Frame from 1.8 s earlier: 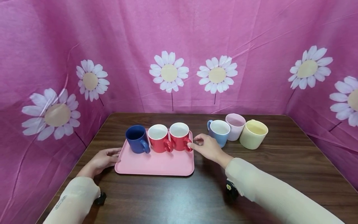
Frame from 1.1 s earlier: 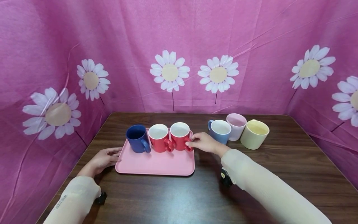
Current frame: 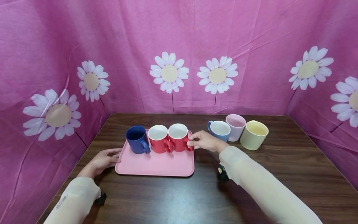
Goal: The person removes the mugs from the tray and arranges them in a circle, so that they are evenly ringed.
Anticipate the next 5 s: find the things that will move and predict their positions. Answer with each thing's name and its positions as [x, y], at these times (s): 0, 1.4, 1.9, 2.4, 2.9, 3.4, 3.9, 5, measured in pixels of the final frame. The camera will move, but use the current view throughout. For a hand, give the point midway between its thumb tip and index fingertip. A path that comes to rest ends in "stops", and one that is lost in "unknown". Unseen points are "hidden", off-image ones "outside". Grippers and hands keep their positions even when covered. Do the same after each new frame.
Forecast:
red mug with white inside: [178, 138] [195, 144] [213, 151] [233, 155] [250, 155] [259, 154] stops
right hand: [191, 146] [212, 153] [234, 160] [257, 165] [275, 165] [283, 164] [287, 164] [295, 145]

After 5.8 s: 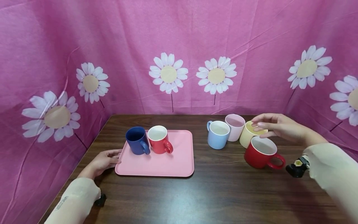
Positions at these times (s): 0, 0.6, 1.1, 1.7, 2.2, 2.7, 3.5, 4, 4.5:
red mug with white inside: [158, 139] [158, 139] [158, 139] [158, 139] [158, 139] [158, 140] [159, 141] [162, 149] [164, 155]
right hand: [261, 125] [227, 127] [206, 132] [187, 141] [178, 144] [170, 148] [170, 151] [177, 158] [182, 162]

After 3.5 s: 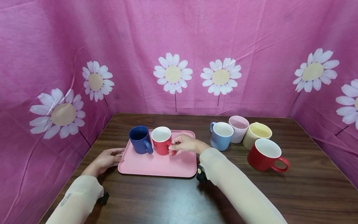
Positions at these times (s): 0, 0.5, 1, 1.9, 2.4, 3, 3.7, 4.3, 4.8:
red mug with white inside: [162, 141] [165, 148] [168, 155] [184, 155] [204, 158] [221, 162] [242, 166] [252, 168] [255, 167]
right hand: [173, 151] [180, 158] [185, 163] [203, 166] [224, 169] [243, 174] [265, 180] [275, 183] [276, 183]

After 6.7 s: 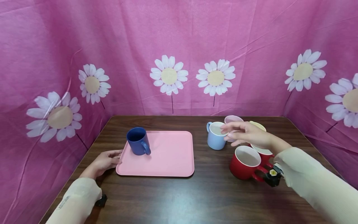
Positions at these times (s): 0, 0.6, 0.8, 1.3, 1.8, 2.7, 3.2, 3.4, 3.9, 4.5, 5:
dark blue mug: [138, 141] [138, 141] [138, 141] [138, 141] [138, 141] [138, 141] [137, 141] [137, 141] [138, 148] [143, 158] [151, 154]
right hand: [230, 133] [204, 132] [197, 133] [180, 136] [166, 142] [148, 146] [145, 148] [146, 150] [152, 155] [159, 164] [169, 163]

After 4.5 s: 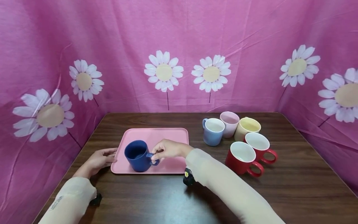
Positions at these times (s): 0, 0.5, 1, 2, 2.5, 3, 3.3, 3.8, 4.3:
dark blue mug: [138, 156] [147, 153] [158, 153] [189, 151] [202, 150] [209, 150] [213, 149] [217, 148] [217, 148]
right hand: [154, 162] [164, 161] [177, 163] [205, 164] [215, 165] [218, 164] [220, 163] stops

